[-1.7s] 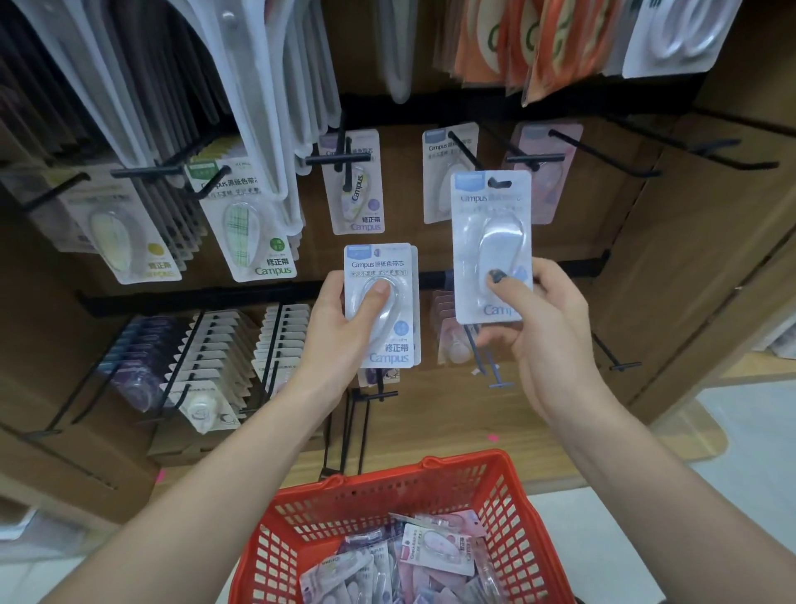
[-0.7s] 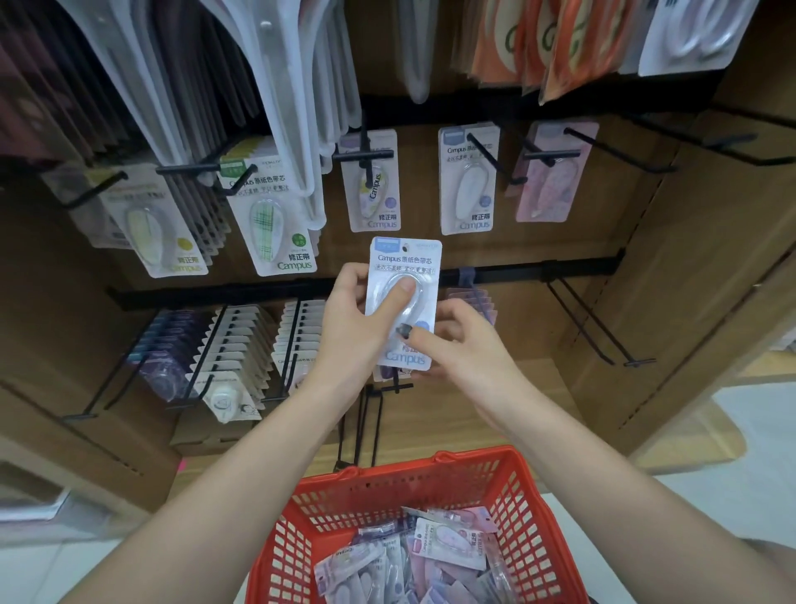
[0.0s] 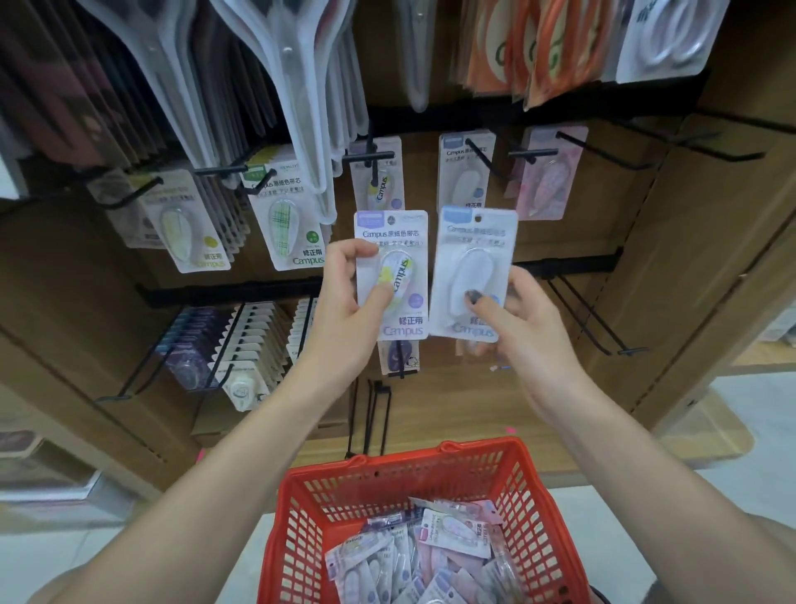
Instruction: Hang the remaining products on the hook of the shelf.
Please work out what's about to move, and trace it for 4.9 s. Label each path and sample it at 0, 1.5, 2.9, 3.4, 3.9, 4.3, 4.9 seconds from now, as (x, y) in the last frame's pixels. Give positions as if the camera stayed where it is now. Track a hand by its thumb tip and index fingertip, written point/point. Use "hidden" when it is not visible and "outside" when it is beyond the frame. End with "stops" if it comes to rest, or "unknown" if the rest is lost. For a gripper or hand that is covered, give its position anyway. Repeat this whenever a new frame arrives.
blue-label white correction tape pack: (473, 274) (524, 232) (465, 179) (466, 184) hidden hidden hidden
purple-label Campus correction tape pack: (392, 274) (388, 224) (380, 186) (378, 189) hidden hidden hidden
left hand: (383, 286)/(378, 256) (379, 237)/(375, 203) (367, 201)/(360, 181) (384, 332)/(386, 297) (380, 542)/(378, 524) outside outside
right hand: (470, 291)/(474, 270) (529, 253)/(505, 246) (464, 196)/(480, 203) (486, 352)/(498, 332) outside/(450, 561) outside/(416, 596) outside

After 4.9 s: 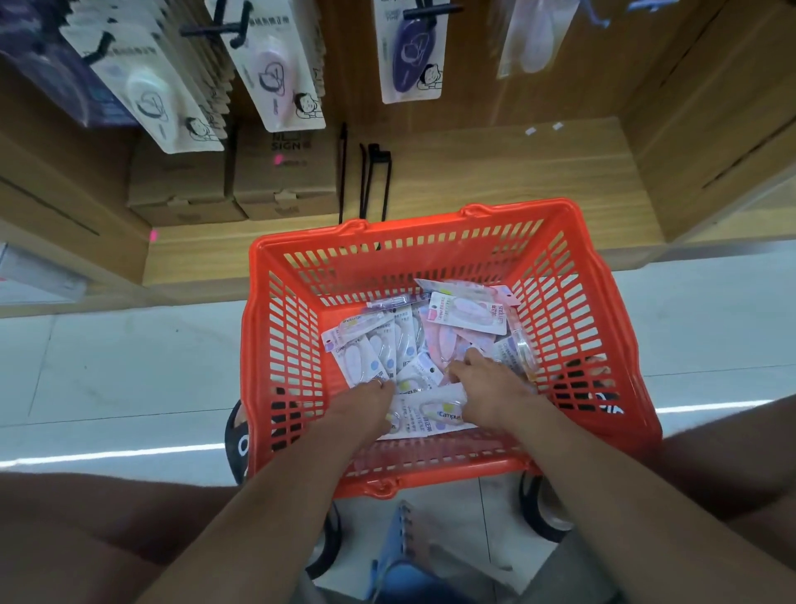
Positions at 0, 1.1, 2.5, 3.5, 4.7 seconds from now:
purple-label Campus correction tape pack: hidden (472, 363) (351, 340) (371, 360) (369, 343)
purple-label Campus correction tape pack: hidden hidden (324, 312) (349, 332) (346, 312)
left hand: (387, 420)/(390, 382) (412, 405)/(413, 367) (366, 333)/(340, 308) (385, 354)/(339, 333) (389, 333)/(341, 320)
right hand: (462, 408)/(451, 376) (495, 341)/(495, 342) (389, 305)/(391, 301) (445, 366)/(444, 345) (451, 364)/(450, 352)

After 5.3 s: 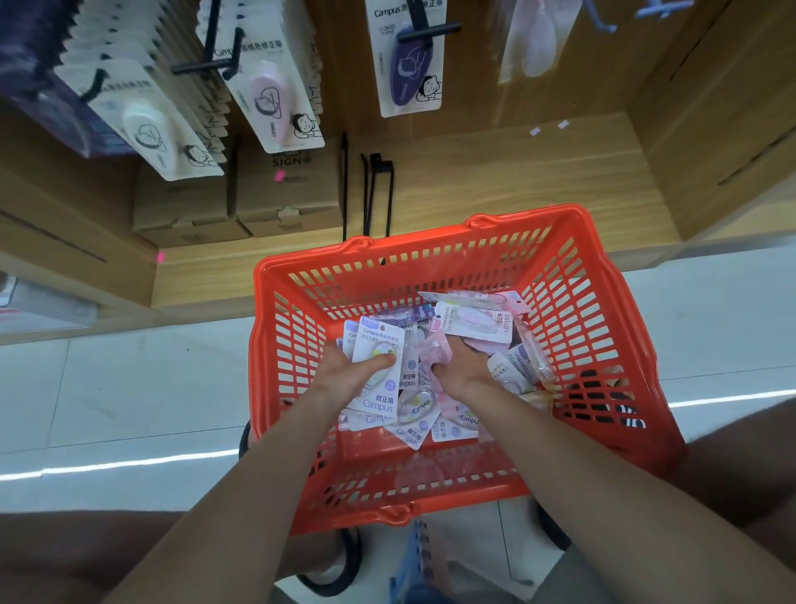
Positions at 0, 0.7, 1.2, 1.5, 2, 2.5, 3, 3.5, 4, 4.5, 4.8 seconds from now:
purple-label Campus correction tape pack: (376, 367) (373, 355) (386, 232) (473, 32) outside hidden hidden hidden hidden hidden hidden
purple-label Campus correction tape pack: (350, 340) (343, 331) (351, 245) (360, 148) outside outside outside outside outside outside outside
purple-label Campus correction tape pack: hidden hidden (411, 321) (491, 214) (580, 118) outside outside outside hidden hidden hidden
pink correction tape pack: (434, 356) (443, 377) (513, 304) (566, 207) outside hidden outside outside outside hidden hidden
pink correction tape pack: hidden hidden (475, 219) (549, 35) outside outside outside outside outside outside outside
left hand: (389, 357)/(353, 351) (399, 338)/(372, 343) (399, 217)/(416, 226) (479, 85)/(483, 88) outside outside unknown
right hand: (438, 361)/(447, 330) (431, 362)/(450, 361) (503, 291)/(503, 272) (530, 192)/(536, 164) outside unknown

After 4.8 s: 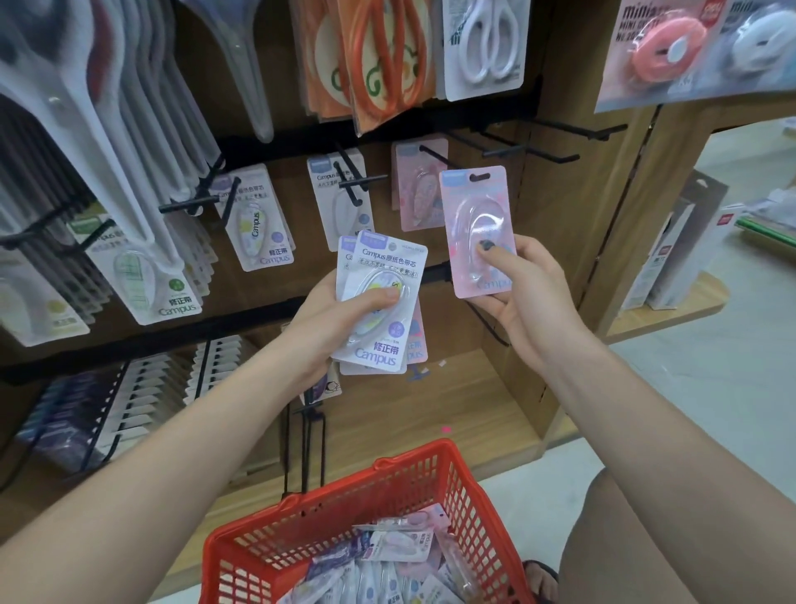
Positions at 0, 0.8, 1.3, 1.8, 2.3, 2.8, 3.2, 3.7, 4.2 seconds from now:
purple-label Campus correction tape pack: (379, 301) (358, 297) (355, 299) (338, 291) (212, 295) (228, 228) stops
purple-label Campus correction tape pack: (345, 270) (322, 270) (309, 317) (275, 321) (165, 351) (161, 365) (163, 364) (222, 343) (187, 299)
purple-label Campus correction tape pack: hidden hidden (343, 381) (302, 385) (215, 412) (217, 425) (219, 422) (212, 370) (212, 364)
pink correction tape pack: (479, 232) (425, 189) stops
pink correction tape pack: (417, 336) (397, 338) hidden hidden hidden (253, 370) hidden hidden hidden
left hand: (399, 295)/(388, 271) (380, 290)/(368, 274) (329, 266)/(351, 284) (287, 279)/(291, 284) (193, 297)/(203, 300) (190, 316)/(200, 320) (199, 316)/(202, 322) (184, 337)/(204, 326) (187, 327)/(207, 314)
right hand: (479, 249)/(482, 243) (426, 235)/(438, 247) (364, 320)/(366, 311) (356, 315)/(357, 288) (247, 319)/(252, 293) (234, 247)/(266, 246) (212, 353)/(234, 352) (268, 362)/(270, 338) (240, 309)/(240, 284)

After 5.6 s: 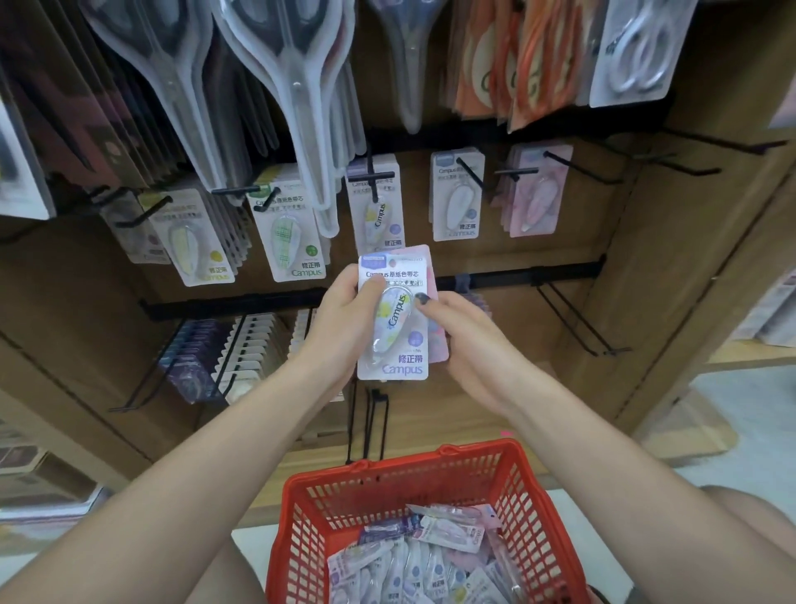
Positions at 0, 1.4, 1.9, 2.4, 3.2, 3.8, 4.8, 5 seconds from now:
purple-label Campus correction tape pack: (393, 316) (389, 258) (389, 249) (379, 213) (380, 223) hidden hidden hidden
pink correction tape pack: (430, 303) (610, 235) (606, 235) (554, 196) (541, 212) hidden hidden hidden
pink-label white correction tape pack: (448, 533) (448, 533) (448, 533) (448, 533) (448, 533) (448, 533) (437, 537) (432, 539)
left hand: (376, 280)/(391, 278) (380, 244)/(373, 245) (378, 243)/(375, 232) (372, 213)/(344, 202) (393, 406)/(391, 391) (401, 589)/(395, 559) (439, 544)/(444, 550) (432, 545)/(436, 548)
right hand: (412, 304)/(404, 306) (611, 243)/(602, 232) (610, 246)/(603, 237) (554, 203)/(558, 215) (512, 403)/(526, 387) (476, 560)/(486, 558) (472, 530)/(484, 516) (478, 548)/(486, 512)

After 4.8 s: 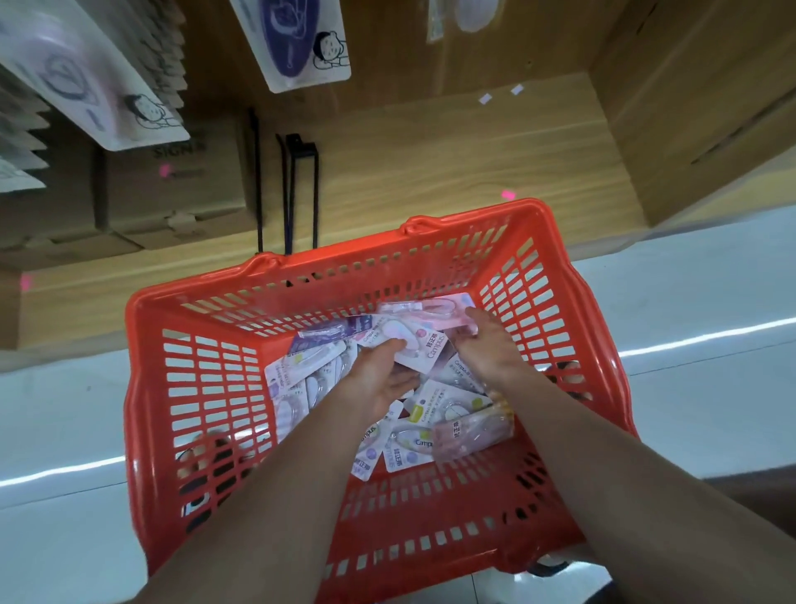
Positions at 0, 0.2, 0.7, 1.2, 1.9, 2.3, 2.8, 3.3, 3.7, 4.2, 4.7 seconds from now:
pink-label white correction tape pack: (404, 341) (398, 343) (382, 362) (370, 359) (362, 364) (367, 378) (354, 395) (349, 404) (345, 398) (342, 395) (350, 397)
pink correction tape pack: (442, 316) (444, 321) (427, 335) (420, 348) (427, 351) (435, 355) (422, 388) (400, 396) (397, 385) (392, 394) (464, 405)
left hand: (406, 346)/(413, 350) (398, 348)/(403, 348) (374, 353)/(369, 354) (374, 364)/(357, 357) (371, 360)/(343, 355) (374, 373)/(363, 354) (362, 376)/(357, 348) (389, 384)/(370, 346) (387, 375)/(373, 341) (371, 379)/(361, 353) (384, 376)/(350, 352)
right hand: (450, 327)/(466, 307) (458, 347)/(470, 303) (442, 343)/(454, 340) (437, 331)/(450, 342) (433, 334)/(448, 331) (439, 358)/(447, 350) (440, 390)/(440, 347) (405, 388)/(406, 354) (407, 370)/(405, 352) (390, 385)/(398, 363) (454, 390)/(466, 360)

